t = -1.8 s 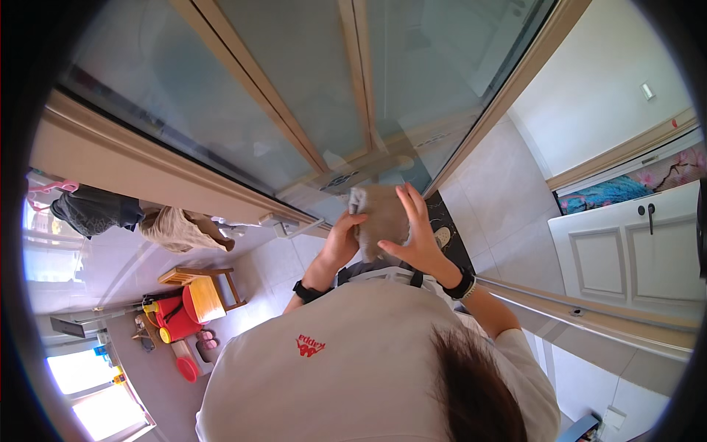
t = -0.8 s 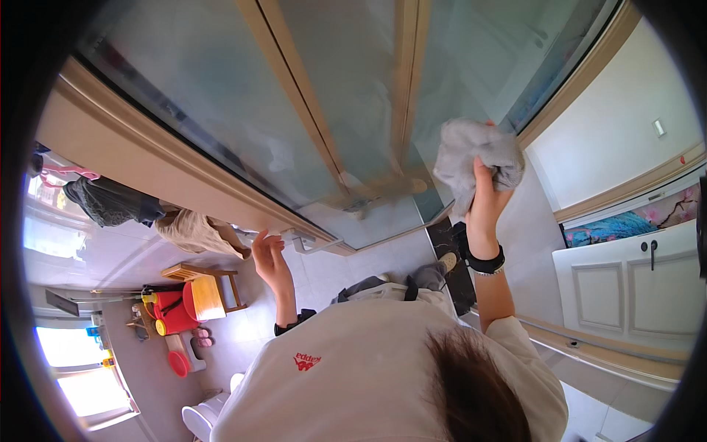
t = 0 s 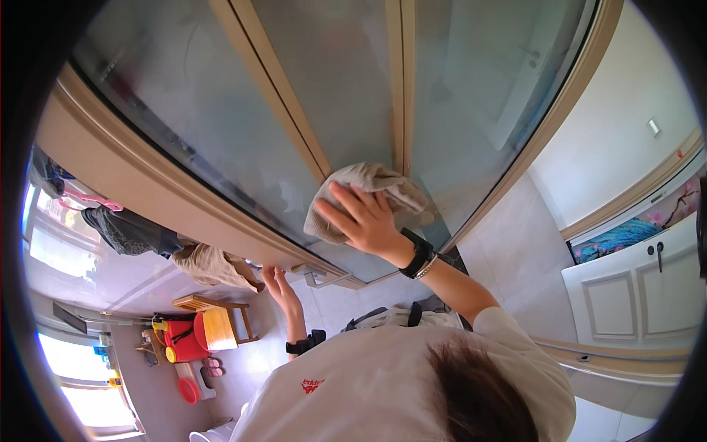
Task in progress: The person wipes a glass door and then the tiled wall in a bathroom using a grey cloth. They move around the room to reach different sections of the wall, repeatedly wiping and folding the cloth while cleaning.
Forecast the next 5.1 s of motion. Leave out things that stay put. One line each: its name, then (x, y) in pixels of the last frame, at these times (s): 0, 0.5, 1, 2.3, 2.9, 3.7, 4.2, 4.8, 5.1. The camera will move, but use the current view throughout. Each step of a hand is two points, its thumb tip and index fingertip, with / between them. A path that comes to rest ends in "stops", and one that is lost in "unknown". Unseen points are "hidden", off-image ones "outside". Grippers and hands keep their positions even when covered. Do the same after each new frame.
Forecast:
grey cloth: (362, 197) (524, 85) (423, 65) outside (338, 162) (389, 200) (432, 127) (387, 224) (422, 210)
left hand: (276, 269)/(273, 261) (288, 262)/(272, 257) (289, 261)/(272, 255) (292, 261)/(274, 255) (293, 261)/(275, 255) (289, 261)/(270, 250) (289, 262)/(270, 251) (285, 264)/(264, 251) (282, 264)/(263, 251)
right hand: (332, 218)/(318, 200) (500, 81)/(526, 49) (361, 107)/(367, 46) unknown

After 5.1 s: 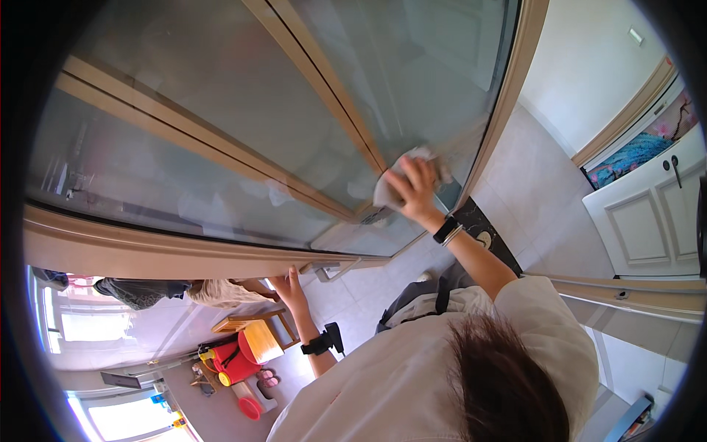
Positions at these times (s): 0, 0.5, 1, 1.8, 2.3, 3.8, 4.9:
grey cloth: (410, 177) (469, 145) (395, 213) (348, 268) (358, 258) (331, 182) (417, 184)
left hand: (291, 268)/(270, 261) (291, 267)/(272, 261) (295, 268)/(277, 262) (336, 288)/(335, 280) (326, 277)/(335, 274) stops
right hand: (383, 195)/(385, 174) (466, 138)/(481, 125) (388, 217)/(403, 190) (338, 288)/(321, 280) (355, 270)/(336, 266) (318, 211)/(311, 189) (425, 193)/(404, 199)

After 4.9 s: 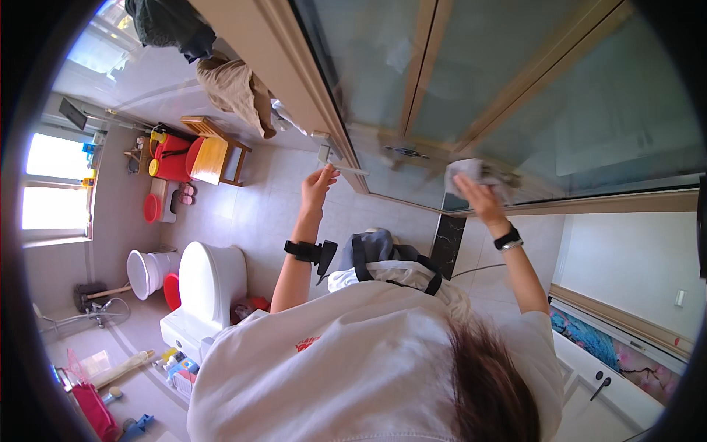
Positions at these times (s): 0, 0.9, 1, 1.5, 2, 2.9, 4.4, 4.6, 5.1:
grey cloth: (477, 180) (610, 176) (597, 177) (527, 179) (572, 181) (618, 196) (690, 215) (678, 208) (586, 207)
left hand: (329, 165)/(335, 170) (332, 165)/(339, 170) (333, 166)/(340, 170) (344, 163)/(347, 169) (343, 160)/(347, 166) (334, 162)/(342, 168) (321, 161)/(323, 164) stops
right hand: (473, 192)/(458, 178) (582, 153)/(619, 166) (570, 155)/(604, 167) (500, 171)/(516, 166) (549, 172)/(573, 165) (604, 175)/(637, 191) (679, 202)/(698, 209) (661, 188)/(684, 196) (567, 198)/(586, 197)

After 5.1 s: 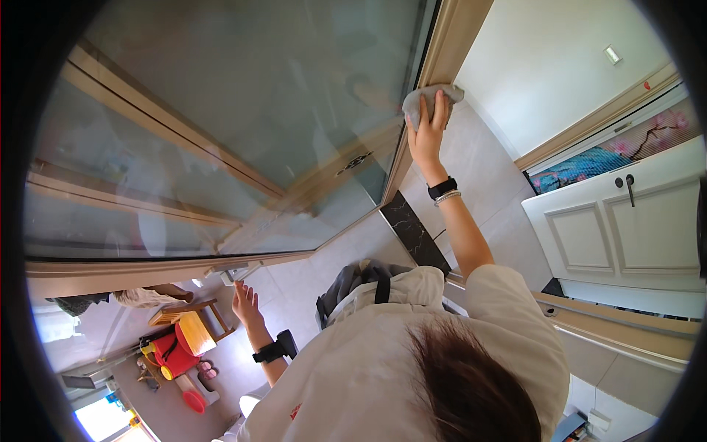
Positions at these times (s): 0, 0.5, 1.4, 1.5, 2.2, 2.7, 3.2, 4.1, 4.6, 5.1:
grey cloth: (431, 103) (412, 149) (336, 151) (338, 166) (338, 191) (300, 214) (371, 194) (307, 291) (251, 338) (238, 356)
left hand: (235, 283)/(242, 281) (235, 282)/(242, 280) (238, 280)/(245, 277) (238, 279)/(245, 278) (242, 276)/(251, 275) (244, 275)/(253, 274) (244, 274)/(252, 272) (280, 305)/(288, 305) (246, 344)/(251, 334) (229, 364)/(235, 354)
right hand: (408, 116)/(421, 97) (411, 163)/(408, 142) (326, 170)/(316, 157) (335, 183)/(320, 174) (340, 196)/(332, 185) (299, 231)/(282, 228) (362, 213)/(361, 212) (305, 284)/(291, 285) (249, 331)/(237, 327) (234, 307)/(229, 303)

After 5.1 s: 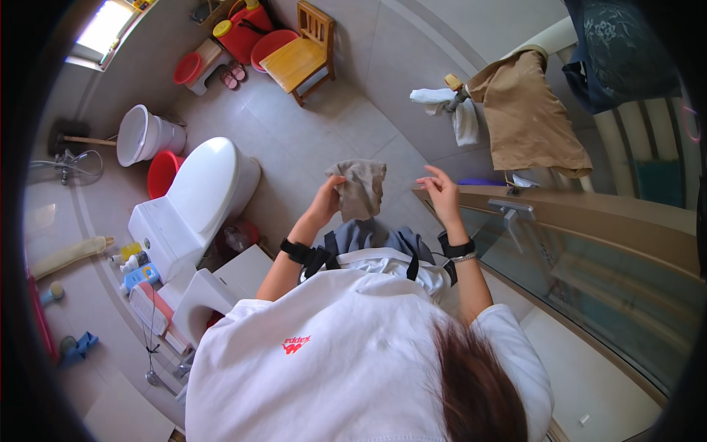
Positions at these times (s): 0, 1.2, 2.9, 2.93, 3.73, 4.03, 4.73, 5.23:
grey cloth: (359, 187) (347, 69) hidden hidden hidden hidden outside outside
left hand: (342, 175)/(354, 176) (337, 63)/(340, 54) unknown
right hand: (428, 179)/(428, 168) (363, 74)/(364, 65) (394, 11)/(414, 1) (393, 10)/(412, 1) (398, 10)/(405, 5) (398, 9)/(403, 2) (377, 19)/(378, 13) (398, 30)/(402, 33)

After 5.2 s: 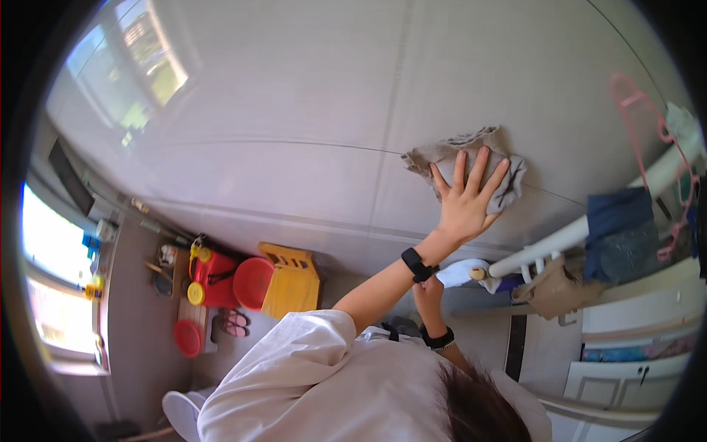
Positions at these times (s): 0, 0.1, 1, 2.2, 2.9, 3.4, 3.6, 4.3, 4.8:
grey cloth: (466, 168) (470, 162) outside (120, 79) (108, 135) (137, 76) (200, 39) (107, 91) (159, 7)
left hand: (501, 208)/(505, 166) (503, 203)/(512, 160) outside (115, 83)/(108, 74) (94, 137)/(104, 123) (154, 57)/(134, 51) (263, 39)/outside (88, 83)/(95, 86) outside
right hand: (415, 275)/(418, 273) (426, 268)/(426, 262) (433, 263)/(429, 258) (402, 244)/(396, 244) (427, 236)/(422, 235) (437, 223)/(430, 222) (405, 209)/(397, 206) (412, 232)/(404, 230) (412, 226)/(403, 224)

